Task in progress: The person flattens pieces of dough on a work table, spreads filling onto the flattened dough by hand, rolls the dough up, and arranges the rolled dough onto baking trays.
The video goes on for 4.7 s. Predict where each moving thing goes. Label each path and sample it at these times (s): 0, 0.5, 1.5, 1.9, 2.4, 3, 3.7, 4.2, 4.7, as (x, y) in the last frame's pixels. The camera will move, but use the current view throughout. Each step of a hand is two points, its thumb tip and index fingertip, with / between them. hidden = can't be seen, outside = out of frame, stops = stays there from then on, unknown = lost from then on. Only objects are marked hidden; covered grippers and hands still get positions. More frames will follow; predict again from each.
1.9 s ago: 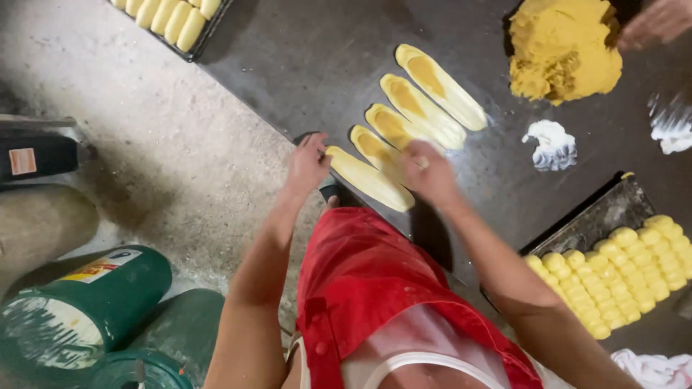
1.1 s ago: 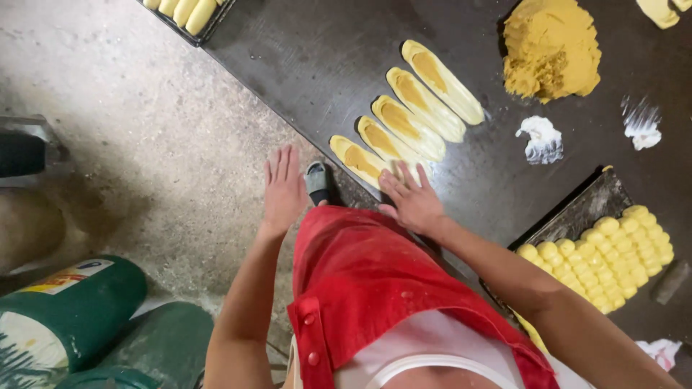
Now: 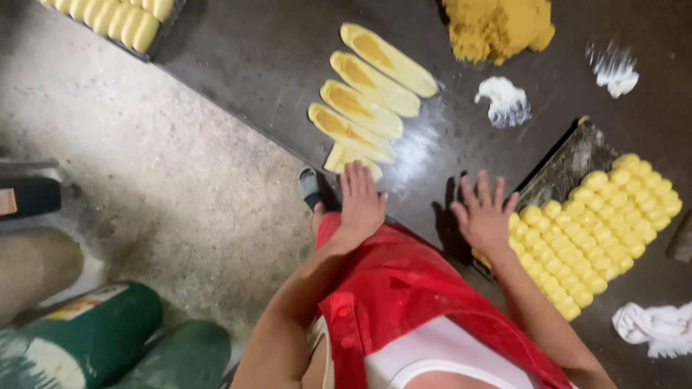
filled dough piece: (350, 161) (386, 180) (343, 130) outside outside outside stops
filled dough piece: (350, 133) (350, 133) (350, 133) (350, 133) (350, 133) (352, 129) (380, 146) (394, 151) (209, 3)
left hand: (385, 197)/(364, 168) (399, 182)/(390, 158) (345, 130)/(348, 121) outside outside (382, 156)/(374, 126) (385, 142)/(371, 117) (392, 150)/(386, 133) (216, 17)/(211, 4)
right hand: (453, 207)/(464, 179) (545, 217)/(572, 197) (537, 190)/(551, 190) (430, 161)/(445, 142) (433, 166)/(451, 148) (477, 206)/(493, 187) (498, 216)/(510, 195) (475, 190)/(489, 168) (431, 179)/(446, 159)

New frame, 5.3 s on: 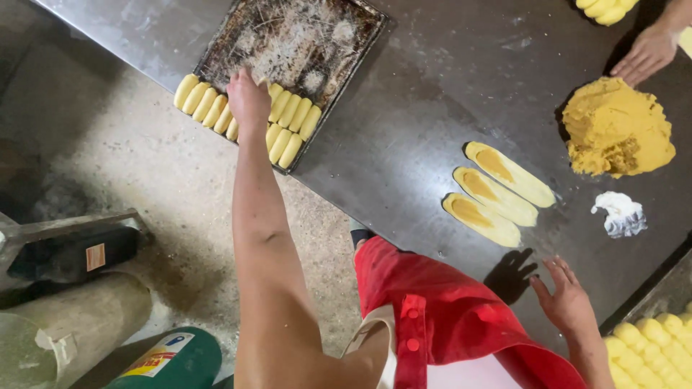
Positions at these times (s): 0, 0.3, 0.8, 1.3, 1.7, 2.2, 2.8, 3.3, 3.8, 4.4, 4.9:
filled dough piece: (255, 82) (403, 89) stops
filled dough piece: (481, 219) (481, 219) (522, 216) (549, 224) (573, 255) (322, 85) (397, 83) stops
filled dough piece: (495, 197) (495, 197) (495, 197) (495, 197) (495, 197) (495, 197) (495, 197) (543, 218) (575, 235) (583, 240) (575, 216)
left hand: (263, 82)/(251, 72) (414, 152)/(414, 141) (488, 201)/(486, 172) (510, 223)/(502, 195) (532, 241)/(532, 234) (306, 89)/(302, 74) (331, 103)/(326, 88) (550, 266)/(547, 233) (538, 234)/(544, 209) (539, 245)/(540, 217) (529, 204)/(529, 195)
right hand: (534, 279)/(546, 260) (542, 287)/(556, 267) (601, 330)/(616, 309) (611, 334)/(626, 314) (598, 311)/(614, 291) (539, 281)/(550, 256) (536, 293)/(548, 270) (600, 353)/(613, 334) (631, 370)/(639, 349) (618, 354)/(631, 334) (584, 309)/(598, 291)

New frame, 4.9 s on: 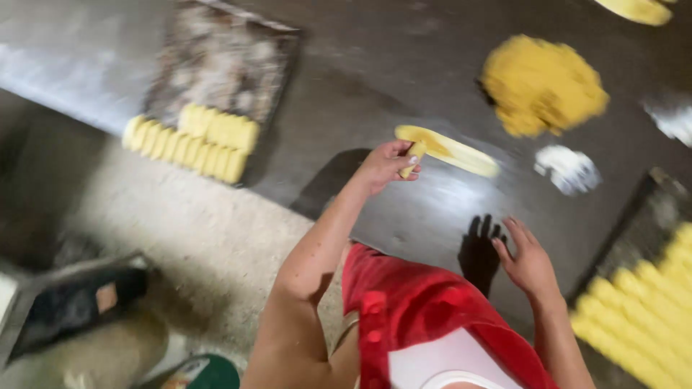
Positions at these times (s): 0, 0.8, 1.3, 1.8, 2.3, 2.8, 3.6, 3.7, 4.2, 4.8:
filled dough piece: (412, 159) (152, 145) (175, 127) stops
filled dough piece: (448, 150) (448, 150) (470, 139) (482, 147) (488, 141) (496, 157) (146, 130) (142, 139) (220, 124) (220, 124)
left hand: (413, 158)/(417, 149) (184, 125)/(166, 114) (465, 160)/(445, 133) (479, 171)/(473, 147) (459, 145)/(449, 121) (477, 157)/(479, 151) (161, 131)/(150, 131) (158, 138)/(146, 136) (413, 125)/(417, 107) (625, 235)/(650, 212)
right hand: (495, 241)/(506, 220) (473, 236)/(479, 211) (532, 260)/(543, 238) (572, 275)/(583, 253) (577, 284)/(589, 263) (550, 262)/(558, 241) (465, 236)/(467, 214) (474, 234)/(477, 212) (546, 266)/(575, 246) (645, 314)/(621, 307)

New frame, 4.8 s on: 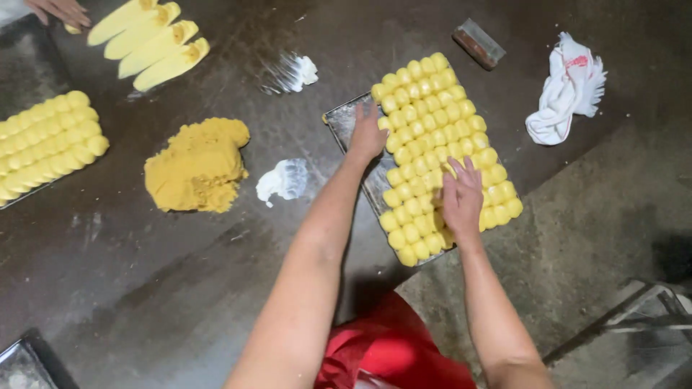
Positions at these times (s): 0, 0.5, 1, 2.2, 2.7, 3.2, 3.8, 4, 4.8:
plain yellow dough piece: (384, 125) (296, 177) (251, 228) (253, 223) (242, 217) (217, 220) stops
plain yellow dough piece: hidden hidden hidden hidden hidden hidden (306, 156) (263, 209) (247, 231)
left hand: (386, 135)/(376, 107) (303, 177)/(299, 170) (247, 228)/(246, 222) (226, 240)/(224, 234) (197, 233)/(183, 229) (379, 137)/(366, 102) (312, 165)/(304, 159) (271, 210)/(269, 204) (263, 224)/(258, 225)
right hand: (438, 183)/(434, 188) (359, 177)/(358, 142) (321, 168)/(316, 137) (244, 272)/(246, 223) (283, 225)/(287, 186) (439, 173)/(443, 164) (354, 161)/(356, 131) (327, 164)/(324, 133) (261, 265)/(257, 227)

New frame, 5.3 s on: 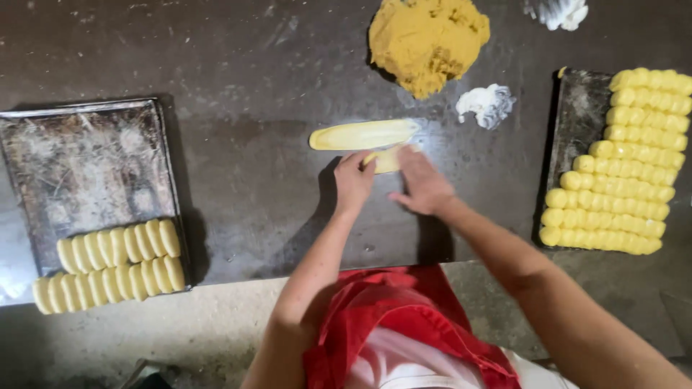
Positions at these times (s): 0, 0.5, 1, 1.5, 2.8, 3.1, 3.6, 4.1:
plain yellow dough piece: hidden hidden hidden (594, 124) (396, 183) (393, 185) (371, 181) (389, 171)
left hand: (372, 162)/(368, 154) (333, 152)/(321, 145) (510, 156)/(519, 127) (542, 131)/(545, 104) (381, 176)/(377, 169) (370, 182)/(366, 173) (322, 175)/(309, 165) (511, 163)/(524, 124)
right hand: (388, 197)/(400, 152) (398, 190)/(408, 145) (577, 201)/(614, 187) (590, 183)/(629, 166) (393, 218)/(403, 173) (389, 220)/(399, 175) (388, 216)/(396, 169) (560, 202)/(596, 187)

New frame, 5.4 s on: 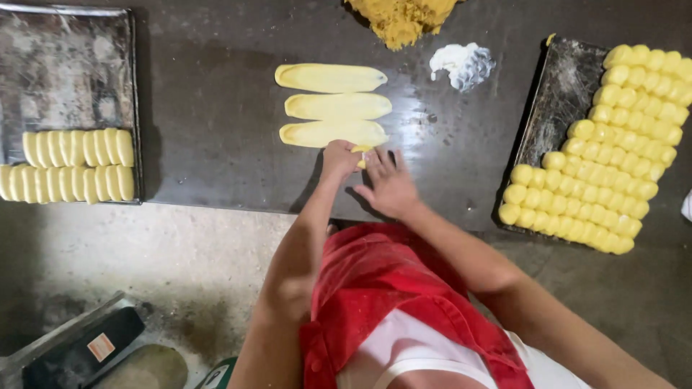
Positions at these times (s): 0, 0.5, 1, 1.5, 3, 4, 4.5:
plain yellow dough piece: (361, 156) (354, 156) (352, 154) (349, 154) (345, 140) stops
plain yellow dough piece: hidden hidden hidden hidden (371, 164) (365, 164) (348, 164)
left hand: (359, 154)/(357, 151) (346, 159)/(344, 151) (317, 153)/(310, 142) (301, 142)/(293, 132) (369, 164)/(368, 161) (338, 164)/(334, 157) (300, 166)/(293, 158)
right hand: (358, 190)/(369, 153) (355, 192)/(374, 147) (312, 198)/(328, 151) (397, 181)/(418, 149) (397, 177)/(404, 144) (347, 208)/(366, 160) (387, 202)/(393, 154)

